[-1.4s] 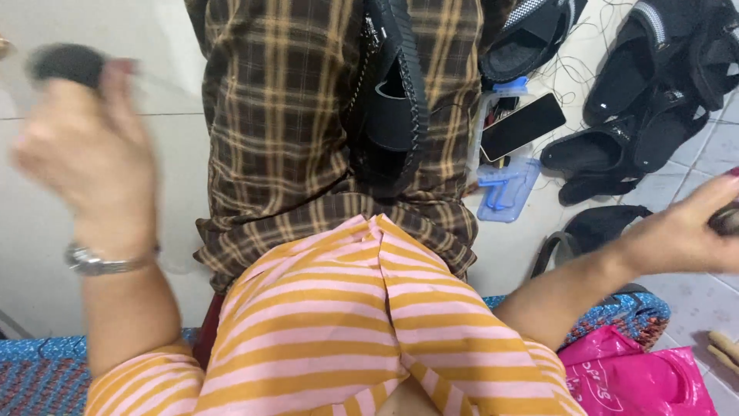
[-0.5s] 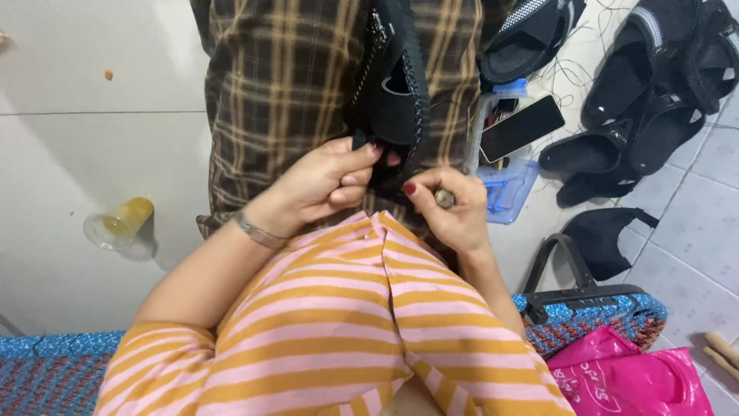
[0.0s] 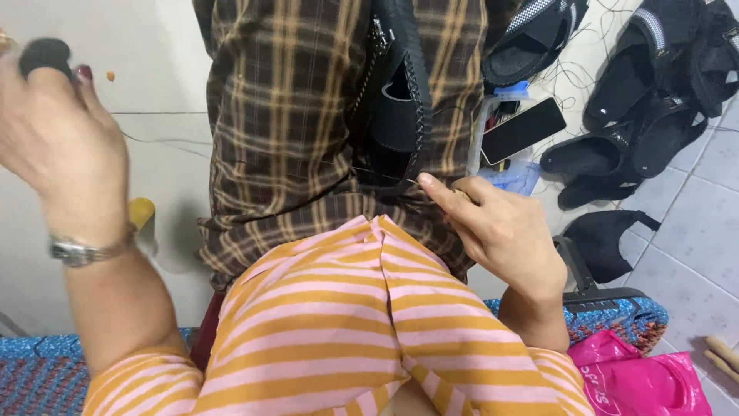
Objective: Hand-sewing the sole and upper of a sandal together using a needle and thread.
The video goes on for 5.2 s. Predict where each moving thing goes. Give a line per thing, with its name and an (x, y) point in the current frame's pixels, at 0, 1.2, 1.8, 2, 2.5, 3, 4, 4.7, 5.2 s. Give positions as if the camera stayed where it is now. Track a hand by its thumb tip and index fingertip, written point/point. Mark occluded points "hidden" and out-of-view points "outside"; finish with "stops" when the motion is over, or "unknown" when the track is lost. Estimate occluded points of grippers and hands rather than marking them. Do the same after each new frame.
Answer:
black sandal with gold-studded strap: (393, 92) (402, 92) (397, 88) (401, 91) (397, 85) (397, 87) (367, 86) (361, 101) (360, 99)
wooden-handled sewing awl: (458, 195) (438, 193) (429, 181) (430, 182) (475, 214) (463, 211) (409, 186) (389, 183) (376, 174)
black sewing thread: (191, 150) hidden (409, 178) (402, 173) (425, 199) (414, 195) hidden hidden hidden
left hand: (99, 68)/(85, 91) (415, 189)/(416, 108) (376, 198)/(393, 187) (384, 185)/(388, 169) (399, 185)/(404, 161) (401, 180)/(404, 163) (371, 193)/(339, 197) (359, 195)/(334, 196) (354, 195)/(331, 195)
right hand: (454, 213)/(426, 177) (441, 201)/(423, 176) (433, 189)/(422, 174) (435, 185)/(425, 174) (437, 218)/(437, 209) (426, 222)/(430, 219) (409, 202)/(387, 173) (387, 195)/(353, 174) (370, 185)/(344, 171)

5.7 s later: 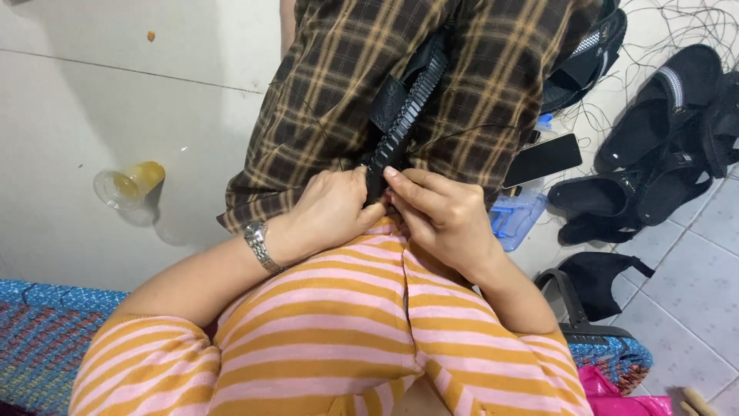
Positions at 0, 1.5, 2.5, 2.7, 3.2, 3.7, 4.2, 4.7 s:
black sandal with gold-studded strap: (410, 106) (418, 101) (419, 107) (423, 109) (420, 100) (418, 107) (427, 107) (427, 108)
wooden-handled sewing awl: (413, 194) (450, 214) (514, 196) (454, 217) (456, 215) (691, 295) (453, 219) (436, 215)
left hand: (386, 204)/(361, 196) (388, 200)/(369, 189) (388, 188)/(380, 149) (392, 193)/(386, 147) (385, 187)/(378, 133) (394, 185)/(386, 156) (376, 177)/(376, 153) (391, 200)/(403, 162)
right hand: (397, 194)/(384, 179) (447, 235)/(431, 203) (500, 198)/(490, 185) (449, 215)/(440, 206) (449, 216)/(447, 208) (676, 323)/(725, 301) (437, 195)/(436, 190) (411, 218)/(412, 214)

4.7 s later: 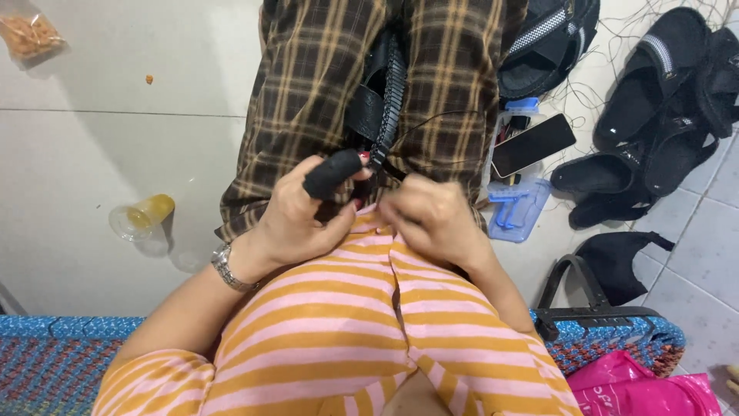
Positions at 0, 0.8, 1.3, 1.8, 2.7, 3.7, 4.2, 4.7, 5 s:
wooden-handled sewing awl: (406, 210) (414, 194) (390, 188) (387, 192) (387, 188) (430, 210) (475, 216) (418, 213) (420, 211)
left hand: (360, 202)/(363, 164) (359, 210)/(326, 152) (368, 196)/(338, 202) (366, 196)/(338, 203) (339, 197)/(344, 183) (344, 181)/(341, 179) (353, 181)/(334, 164) (359, 183)/(338, 167) (362, 186)/(342, 166)
right hand: (382, 216)/(384, 213) (404, 206)/(381, 175) (380, 194)/(356, 175) (381, 199)/(361, 177) (381, 195)/(373, 178) (410, 210)/(399, 197) (456, 222)/(455, 205) (398, 209)/(397, 208) (393, 214)/(393, 199)

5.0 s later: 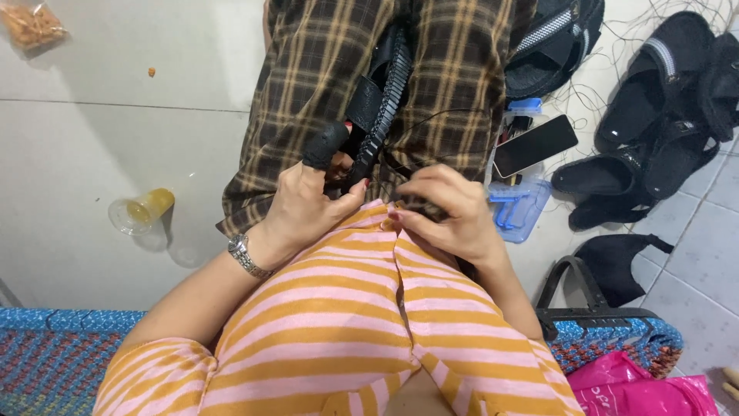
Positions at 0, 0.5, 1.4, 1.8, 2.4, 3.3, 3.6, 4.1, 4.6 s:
black sandal with gold-studded strap: (380, 106) (380, 108) (377, 106) (379, 110) (383, 111) (417, 108) (408, 134) (415, 162) (434, 153)
wooden-handled sewing awl: (427, 208) (425, 197) (454, 199) (442, 214) (417, 201) (429, 197) (526, 211) (546, 201) (566, 189)
left hand: (369, 181)/(351, 160) (373, 186)/(356, 165) (362, 181)/(342, 167) (368, 186)/(349, 177) (375, 188)/(355, 181) (396, 214)/(397, 180) (360, 146)/(345, 94) (302, 116)/(308, 81) (314, 111)/(318, 65)
right hand: (399, 211)/(400, 195) (390, 211)/(392, 214) (458, 205)/(459, 200) (417, 216)/(425, 195) (395, 191)/(391, 180) (397, 194)/(436, 128) (489, 221)/(491, 162) (539, 182)/(512, 170) (556, 183)/(527, 160)

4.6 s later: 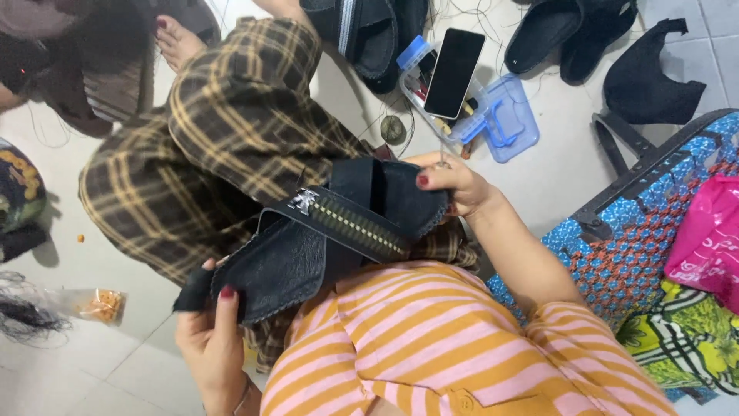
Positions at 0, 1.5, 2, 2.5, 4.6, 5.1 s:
black sandal with gold-studded strap: (329, 237) outside stops
wooden-handled sewing awl: (443, 169) hidden outside (499, 3) hidden outside

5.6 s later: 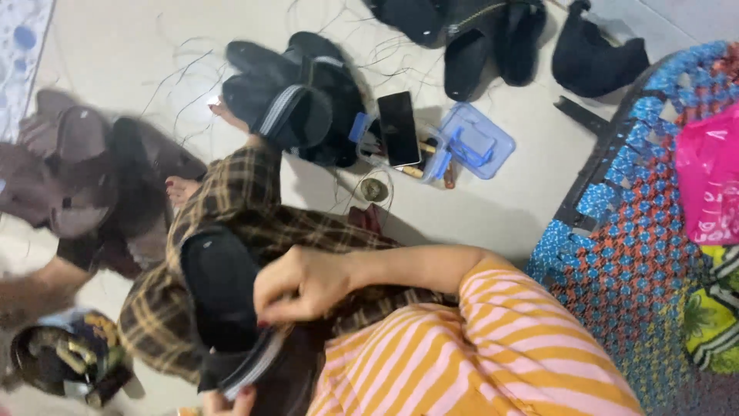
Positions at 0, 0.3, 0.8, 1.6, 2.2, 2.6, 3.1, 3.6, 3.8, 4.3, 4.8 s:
wooden-handled sewing awl: (277, 312) (411, 160) (316, 225) (231, 263) (233, 369) (256, 362) (280, 361) (286, 372) (285, 374) (292, 406) (310, 318)
black sandal with white-patterned strap: (242, 335) (287, 247) (266, 284) (248, 325) (264, 369) (266, 359) (285, 356) (279, 359) (285, 361) (272, 347) (280, 342)
black sewing thread: hidden hidden hidden hidden (240, 380) (240, 415) outside (287, 353) (274, 398) (300, 359) (271, 401)
left hand: (258, 386)/(229, 358) (274, 334)/(250, 296) (264, 289)/(245, 297) (270, 331)/(231, 304) outside outside outside outside outside (314, 353)/(285, 360) outside
right hand: (269, 313)/(270, 311) (383, 156)/(379, 147) (296, 244)/(277, 224) (216, 289)/(207, 267) (228, 365)/(180, 361) (247, 379)/(200, 358) (275, 364)/(223, 356) (272, 355)/(224, 369) (270, 364)/(227, 372) (269, 388)/(222, 402) (309, 325)/(289, 322)

